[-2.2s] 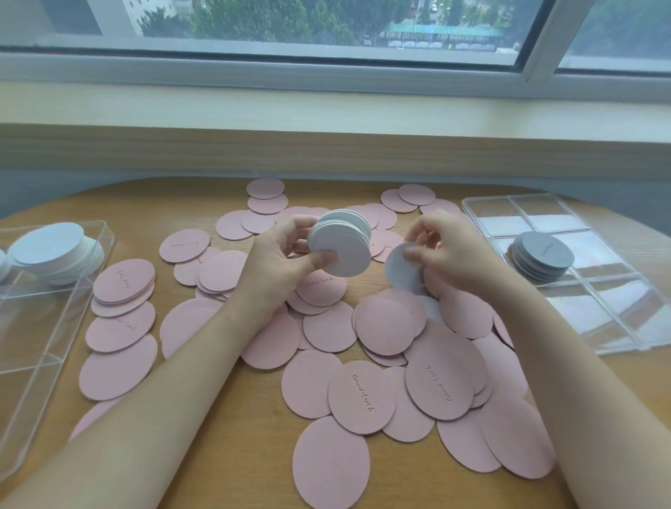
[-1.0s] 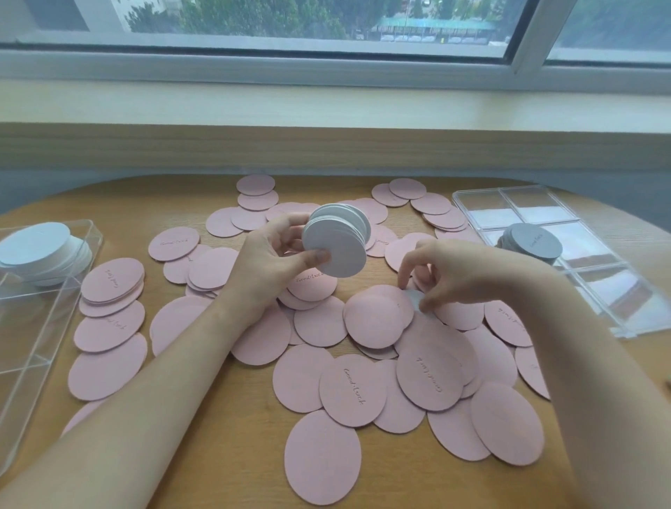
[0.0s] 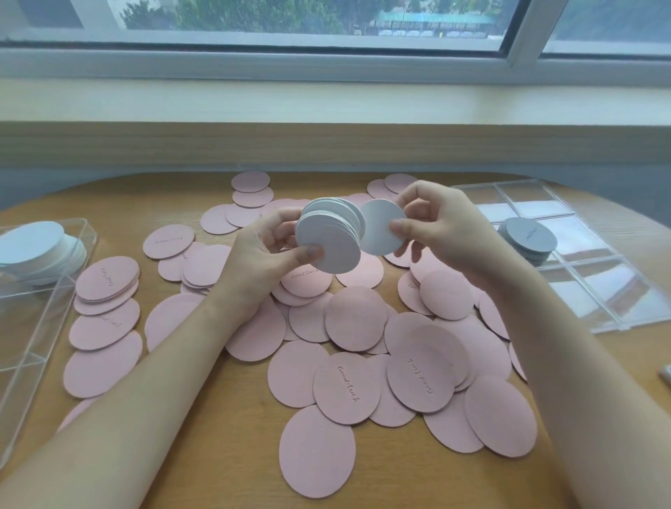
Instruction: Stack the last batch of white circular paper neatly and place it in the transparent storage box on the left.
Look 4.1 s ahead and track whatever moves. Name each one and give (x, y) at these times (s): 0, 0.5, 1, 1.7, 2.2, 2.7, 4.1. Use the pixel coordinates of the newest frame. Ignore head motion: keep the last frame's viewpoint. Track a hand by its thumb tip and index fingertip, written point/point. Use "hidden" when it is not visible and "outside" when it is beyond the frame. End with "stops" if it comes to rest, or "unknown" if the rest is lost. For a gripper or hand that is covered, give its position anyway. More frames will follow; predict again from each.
stack of white paper circles: (329, 237) (330, 229) (357, 255) (355, 255) (350, 244) (200, 291) outside
left hand: (323, 255)/(313, 218) (326, 244)/(309, 209) (348, 275)/(355, 222) (337, 267)/(335, 213) (336, 251)/(341, 214) (209, 282)/(226, 260) (25, 264)/outside
right hand: (394, 224)/(398, 217) (337, 239)/(338, 200) (365, 268)/(360, 231) (363, 275)/(354, 230) (357, 265)/(361, 200) (238, 315)/(232, 230) (16, 263)/(13, 204)

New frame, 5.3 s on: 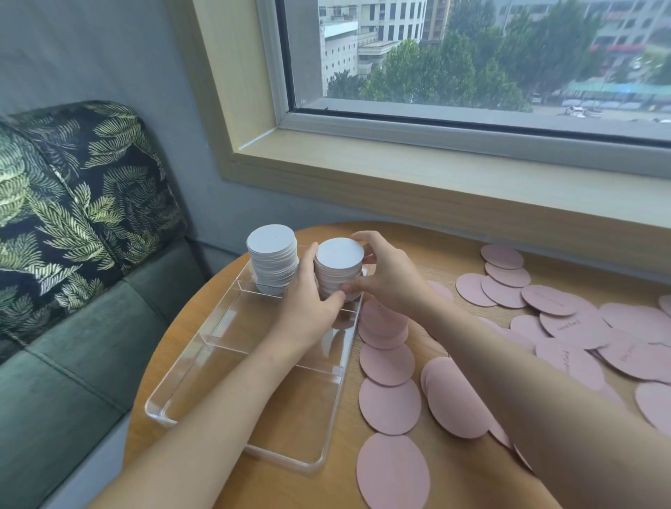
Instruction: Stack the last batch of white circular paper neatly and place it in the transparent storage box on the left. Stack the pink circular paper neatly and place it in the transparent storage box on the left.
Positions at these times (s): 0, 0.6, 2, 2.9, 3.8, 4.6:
stack of small pink paper circles: hidden hidden hidden hidden (648, 489) outside
left hand: (342, 291)/(314, 243) (340, 298)/(328, 247) outside/(632, 494) outside/(638, 459) outside/(628, 470) (665, 465)/(653, 459)
right hand: (343, 287)/(352, 237) (385, 295)/(393, 250) outside outside outside outside

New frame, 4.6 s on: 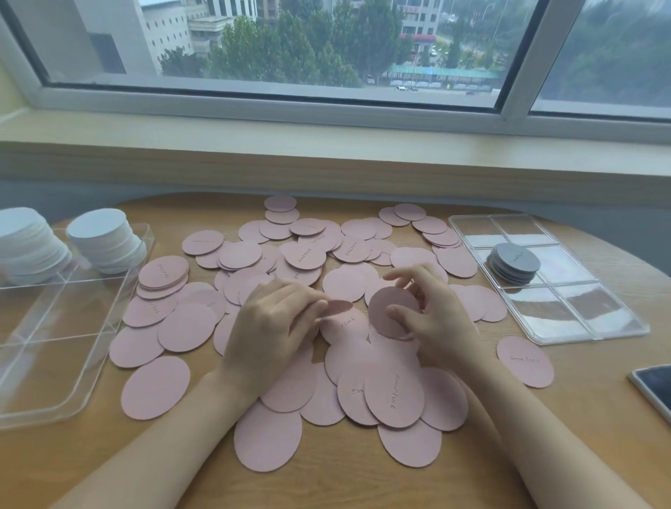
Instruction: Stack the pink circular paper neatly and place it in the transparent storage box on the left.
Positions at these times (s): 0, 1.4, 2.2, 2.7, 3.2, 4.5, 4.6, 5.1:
stack of small pink paper circles: (328, 309) (301, 300) (307, 302) (274, 276) (268, 274) (292, 291) stops
small pink paper circle: (345, 325) (344, 324) (339, 305) hidden hidden hidden hidden hidden
small pink paper circle: hidden hidden hidden (271, 321) (289, 319) hidden hidden hidden
left hand: (319, 299)/(323, 300) (287, 308)/(284, 298) (292, 312)/(289, 299) (257, 286)/(249, 272) (252, 284)/(243, 272) (278, 300)/(266, 286) stops
right hand: (391, 310)/(384, 280) (354, 333)/(357, 310) (351, 296)/(356, 291) (301, 320)/(286, 300) (298, 336)/(309, 329) (357, 300)/(361, 284) (353, 298)/(360, 283) (342, 291)/(348, 291)

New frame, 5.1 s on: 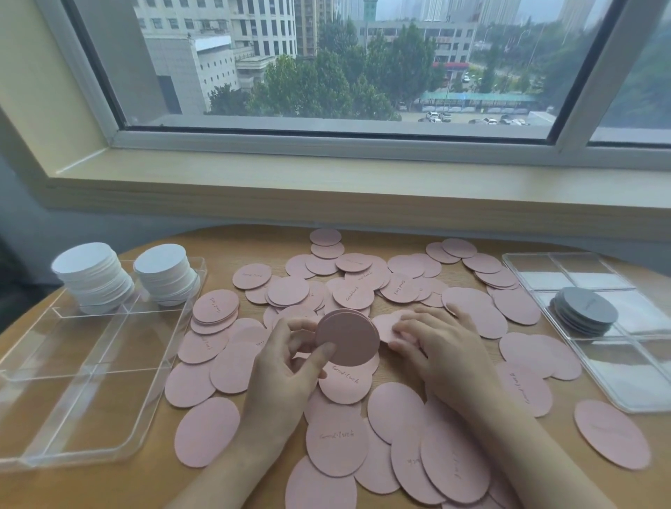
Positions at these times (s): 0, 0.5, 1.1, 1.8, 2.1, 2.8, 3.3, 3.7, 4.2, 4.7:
stack of small pink paper circles: (347, 338) (350, 339) (349, 342) (351, 342) (351, 341) (351, 342) (352, 342) (358, 346) (361, 350) (355, 344)
small pink paper circle: (394, 329) (380, 346) hidden hidden hidden hidden hidden hidden hidden hidden
small pink paper circle: hidden hidden hidden hidden (466, 345) (477, 350) (469, 354) (384, 348) hidden hidden
left hand: (332, 346)/(320, 331) (334, 351)/(333, 334) (334, 347)/(327, 335) (335, 348)/(327, 335) (335, 348)/(327, 335) (336, 349)/(327, 336) (336, 350)/(327, 337) (339, 353)/(342, 338) (341, 357)/(336, 338) (336, 354)/(340, 338)
right hand: (395, 337)/(399, 335) (401, 331)/(387, 329) (406, 329)/(394, 318) (437, 338)/(438, 336) (461, 345)/(446, 324) (465, 360)/(454, 330) (473, 336)/(456, 329) (406, 352)/(408, 344) (407, 351)/(399, 342) (433, 371)/(422, 334)

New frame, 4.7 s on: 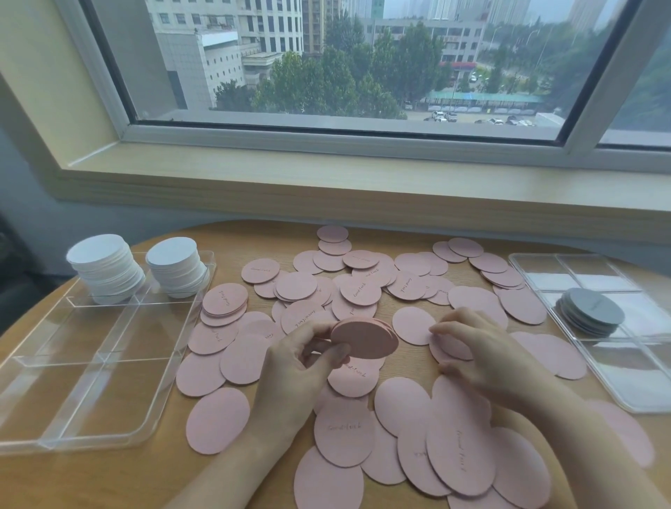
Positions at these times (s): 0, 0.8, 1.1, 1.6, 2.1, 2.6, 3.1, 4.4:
small pink paper circle: (457, 341) (450, 339) (444, 355) (380, 350) hidden hidden hidden hidden
left hand: (344, 348)/(349, 332) (347, 351)/(349, 335) (348, 349)/(351, 337) (348, 350)/(350, 333) (347, 347)/(343, 320) (349, 348)/(358, 317) (346, 342)/(342, 298) (347, 352)/(349, 313)
right hand: (439, 367)/(429, 331) (460, 356)/(445, 318) (447, 337)/(435, 319) (399, 356)/(400, 346) (403, 354)/(398, 338) (390, 367)/(401, 344) (379, 379)/(370, 310) (459, 360)/(452, 312)

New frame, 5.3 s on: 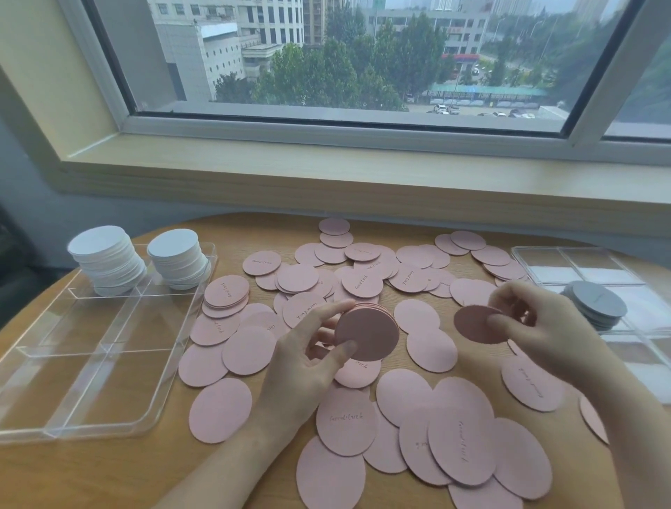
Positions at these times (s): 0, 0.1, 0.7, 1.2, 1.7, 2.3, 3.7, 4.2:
small pink paper circle: (482, 324) (463, 320) (379, 331) hidden hidden hidden hidden hidden
small pink paper circle: (432, 349) (432, 349) (432, 349) (431, 350) (436, 347) (388, 331) hidden hidden
small pink paper circle: (416, 317) (416, 317) (416, 317) (416, 317) (416, 317) (416, 317) (429, 334) (384, 328)
left hand: (354, 346)/(355, 304) (357, 345)/(354, 303) (358, 345)/(355, 307) (354, 342)/(351, 305) (356, 342)/(351, 306) (354, 340)/(351, 308) (350, 339)/(343, 311) (346, 337)/(341, 314)
right hand: (490, 322)/(494, 318) (474, 317)/(477, 312) (414, 330)/(396, 323) (437, 340)/(432, 322) (446, 356)/(441, 331) (409, 332)/(415, 327) (431, 329)/(433, 294) (405, 331)/(393, 324)

